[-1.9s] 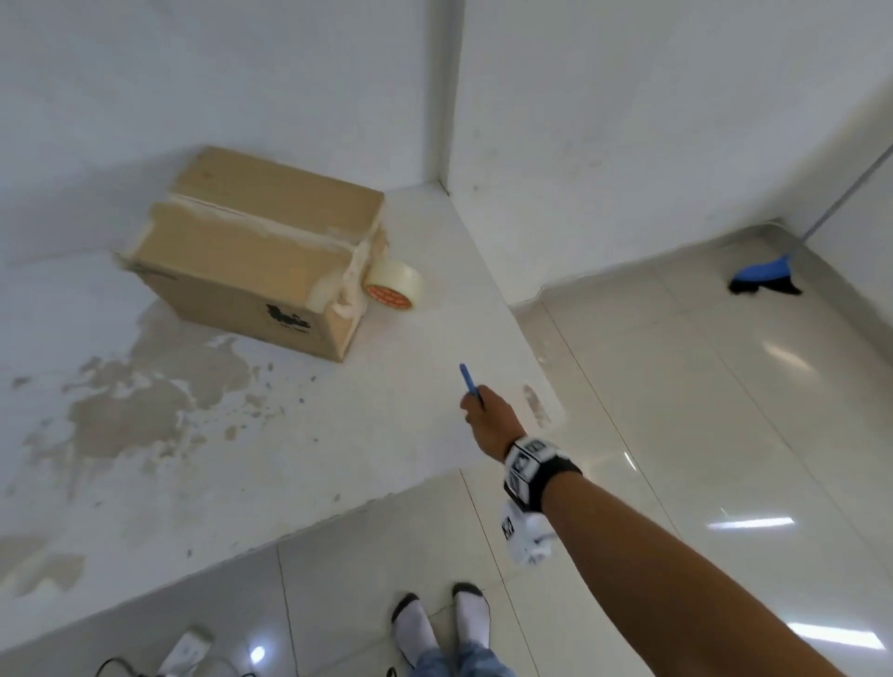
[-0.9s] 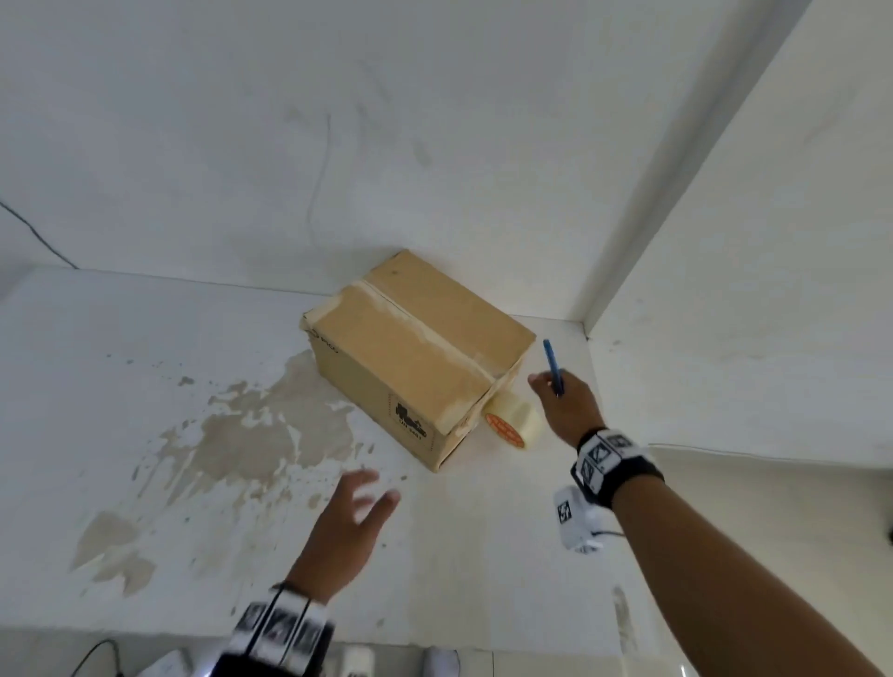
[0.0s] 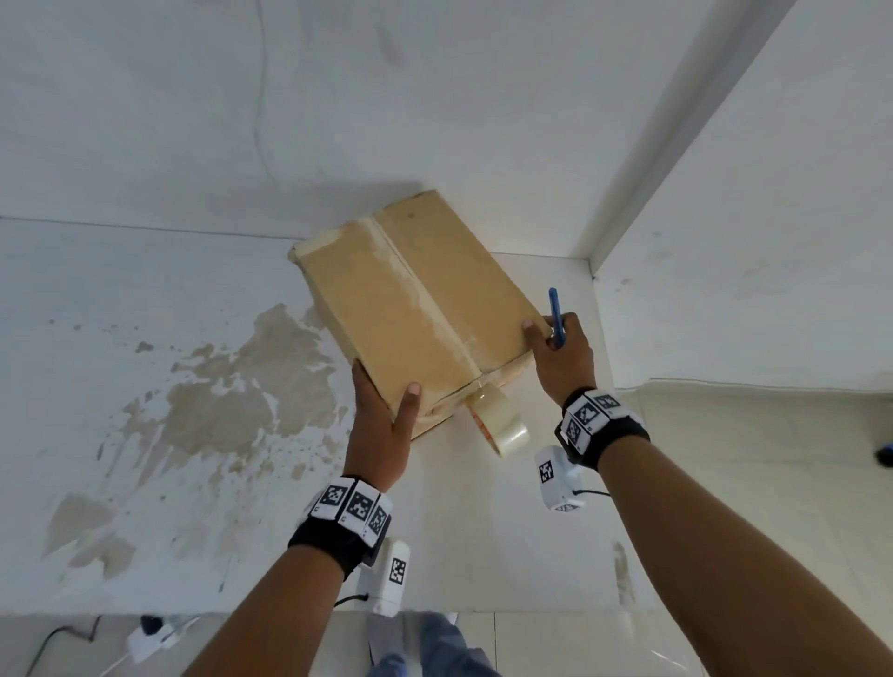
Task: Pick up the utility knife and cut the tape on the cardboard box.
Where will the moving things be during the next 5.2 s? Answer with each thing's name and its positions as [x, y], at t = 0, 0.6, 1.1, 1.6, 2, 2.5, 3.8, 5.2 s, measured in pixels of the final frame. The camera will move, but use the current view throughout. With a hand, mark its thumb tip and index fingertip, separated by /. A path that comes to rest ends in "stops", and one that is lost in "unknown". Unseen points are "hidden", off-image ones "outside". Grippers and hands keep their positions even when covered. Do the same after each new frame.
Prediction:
blue utility knife: [557, 317] [530, 409] [521, 471] [494, 515] [472, 515] [466, 481] [420, 467] [585, 550]
brown cardboard box: [416, 309] [432, 327] stops
roll of clear packing tape: [497, 420] [424, 465] [424, 465] [426, 461] [426, 463] [423, 474] [417, 494] [395, 492]
left hand: [419, 383]/[361, 351] [356, 364]/[354, 347] [398, 470]/[386, 472] [417, 461]/[419, 464] [420, 456]/[421, 470] [424, 454]/[397, 493] [422, 473]/[393, 510] [398, 473]/[381, 499]
right hand: [530, 320]/[543, 326] [505, 388]/[524, 412] [538, 463]/[523, 438] [511, 501]/[496, 490] [491, 493]/[491, 516] [475, 449]/[490, 454] [441, 433]/[449, 455] [585, 540]/[586, 530]

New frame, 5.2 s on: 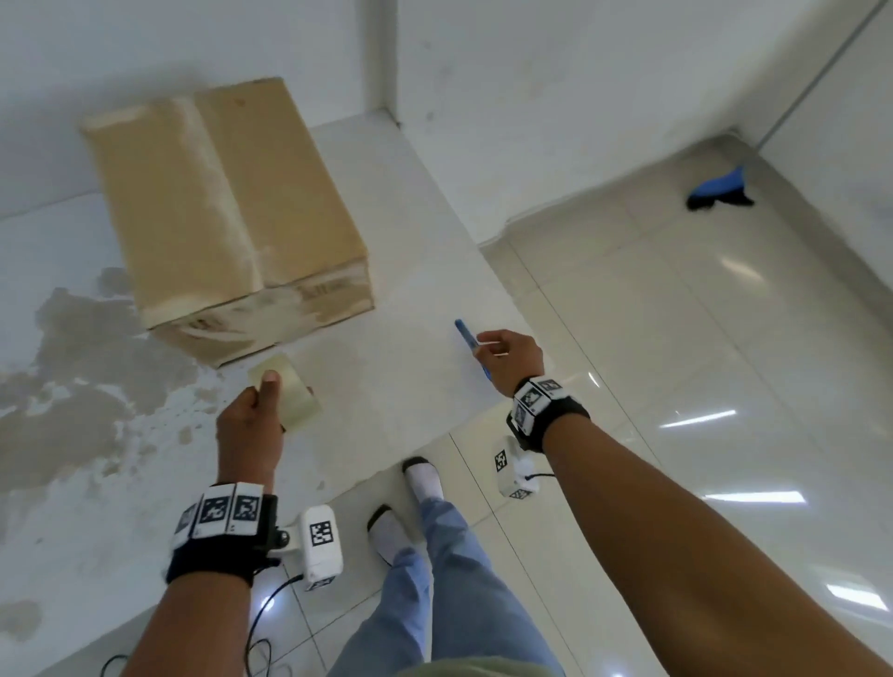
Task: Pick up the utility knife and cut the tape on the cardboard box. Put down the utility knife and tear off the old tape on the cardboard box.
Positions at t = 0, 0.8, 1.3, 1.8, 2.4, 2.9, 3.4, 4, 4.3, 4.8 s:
blue utility knife: [472, 343] [476, 346] [433, 355] stops
roll of clear packing tape: [285, 391] [299, 394] [274, 408] [258, 419] [266, 418] [274, 414] [291, 403] [290, 402] [284, 399] [280, 391]
left hand: [273, 369]/[281, 408] [287, 370]/[298, 407] [261, 393]/[261, 440] [251, 405]/[240, 455] [260, 402]/[247, 451] [267, 400]/[254, 448] [284, 387]/[269, 434] [281, 385]/[269, 431] [276, 383]/[265, 427] [268, 376]/[266, 420]
right hand: [478, 345]/[477, 339] [480, 342]/[484, 344] [318, 315]/[329, 308] [266, 285]/[280, 303] [275, 296]/[300, 301] [278, 298]/[287, 303] [283, 309]/[288, 303] [273, 287]/[291, 304] [300, 298]/[314, 319] [260, 284]/[271, 276]

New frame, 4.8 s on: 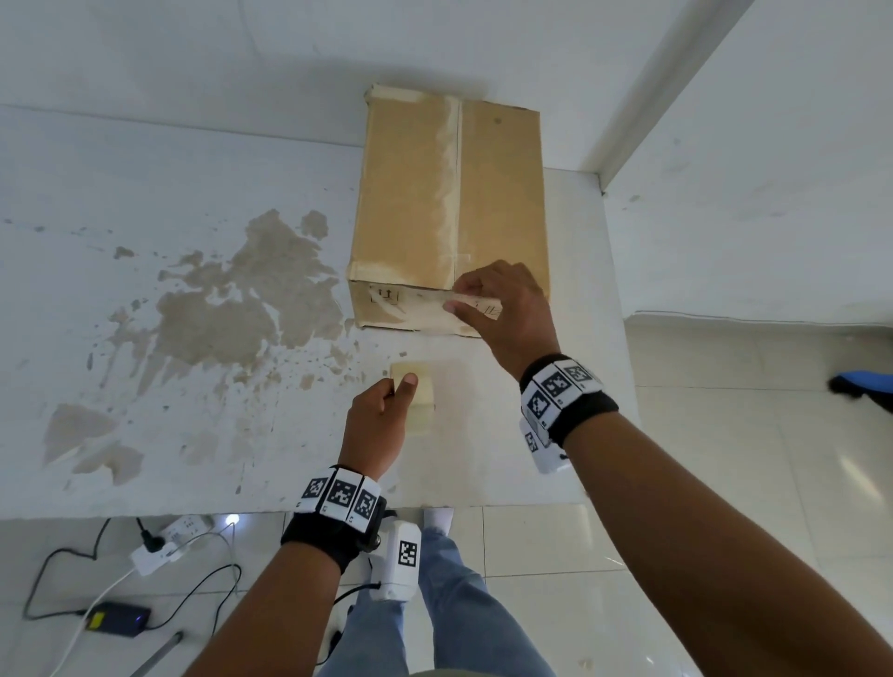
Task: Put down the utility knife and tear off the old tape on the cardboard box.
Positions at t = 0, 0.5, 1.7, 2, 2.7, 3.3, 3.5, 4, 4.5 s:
left hand: [410, 376]/[390, 414] [415, 379]/[390, 415] [413, 372]/[395, 411] [409, 372]/[393, 412] [420, 370]/[393, 406] stops
right hand: [452, 300]/[462, 296] [440, 298]/[469, 287] [437, 305]/[460, 285] [442, 306]/[456, 280] [474, 306]/[467, 292] [474, 306]/[468, 292] [476, 304]/[469, 292] [474, 305]/[468, 292] [471, 311]/[468, 291]

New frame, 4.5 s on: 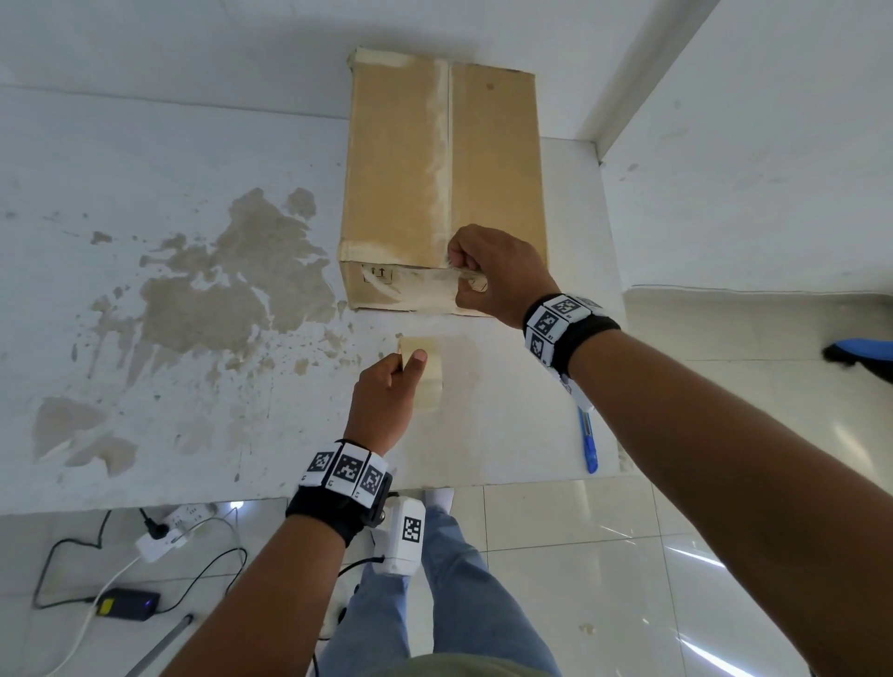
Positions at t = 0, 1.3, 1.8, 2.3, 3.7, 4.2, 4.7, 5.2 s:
right hand: [468, 288]/[464, 268] [457, 289]/[462, 268] [463, 294]/[461, 267] [434, 285]/[460, 269] [441, 277]/[469, 271] [451, 281]/[466, 272] [444, 283]/[466, 271] [438, 283]/[462, 270]

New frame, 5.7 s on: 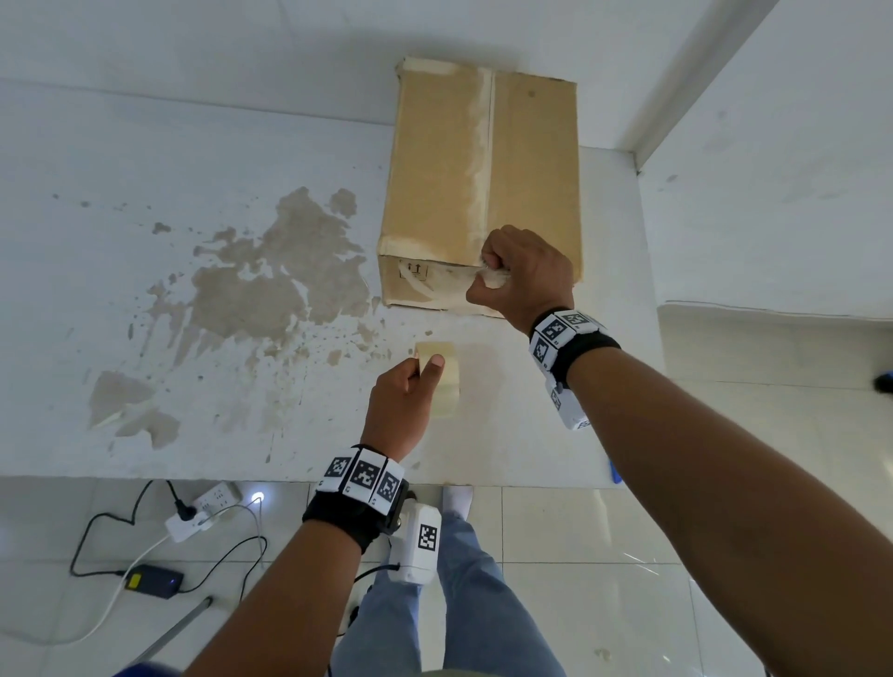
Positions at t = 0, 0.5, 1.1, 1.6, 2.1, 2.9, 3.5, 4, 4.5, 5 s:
roll of clear packing tape: [438, 377] [450, 382] [460, 379] [461, 378] [462, 378] [447, 372] [450, 374] [454, 375] [449, 373] [462, 352]
left hand: [438, 357]/[414, 394] [451, 362]/[425, 397] [461, 360]/[435, 395] [462, 359]/[439, 394] [463, 359]/[438, 394] [447, 353]/[423, 389] [451, 355]/[426, 390] [457, 356]/[430, 391] [452, 354]/[426, 390] [470, 334]/[454, 365]
right hand: [480, 282]/[498, 272] [496, 284]/[501, 271] [501, 282]/[501, 270] [498, 284]/[500, 269] [496, 291]/[499, 268] [465, 279]/[497, 267] [481, 277]/[497, 268] [481, 280]/[494, 266] [472, 284]/[492, 266] [479, 231]/[486, 256]

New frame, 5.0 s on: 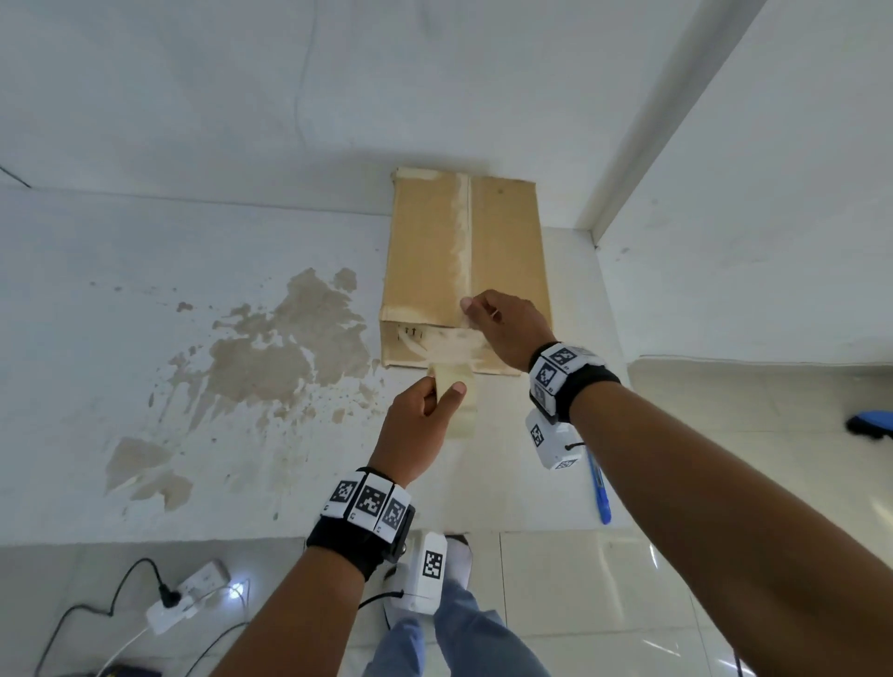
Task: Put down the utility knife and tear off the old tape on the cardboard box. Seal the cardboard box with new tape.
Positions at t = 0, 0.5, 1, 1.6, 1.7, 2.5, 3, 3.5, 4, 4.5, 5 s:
roll of clear packing tape: [455, 399] [469, 308] [482, 281] [479, 292] [479, 291] [476, 314] [472, 304] [461, 298] [462, 300] [458, 302] [455, 294]
left hand: [461, 383]/[449, 411] [475, 281]/[480, 300] [489, 248]/[494, 269] [484, 263]/[491, 289] [484, 262]/[489, 290] [480, 282]/[492, 311] [474, 275]/[481, 293] [461, 265]/[471, 284] [464, 266]/[471, 282] [459, 272]/[471, 290] [453, 262]/[467, 279]
right hand: [464, 299]/[471, 319] [449, 262]/[450, 237] [475, 227]/[466, 211] [474, 226]/[476, 236] [472, 226]/[477, 237] [478, 242]/[477, 242] [473, 239]/[465, 245] [454, 246]/[457, 252] [460, 267]/[463, 211] [458, 245]/[457, 248] [452, 228]/[446, 234]

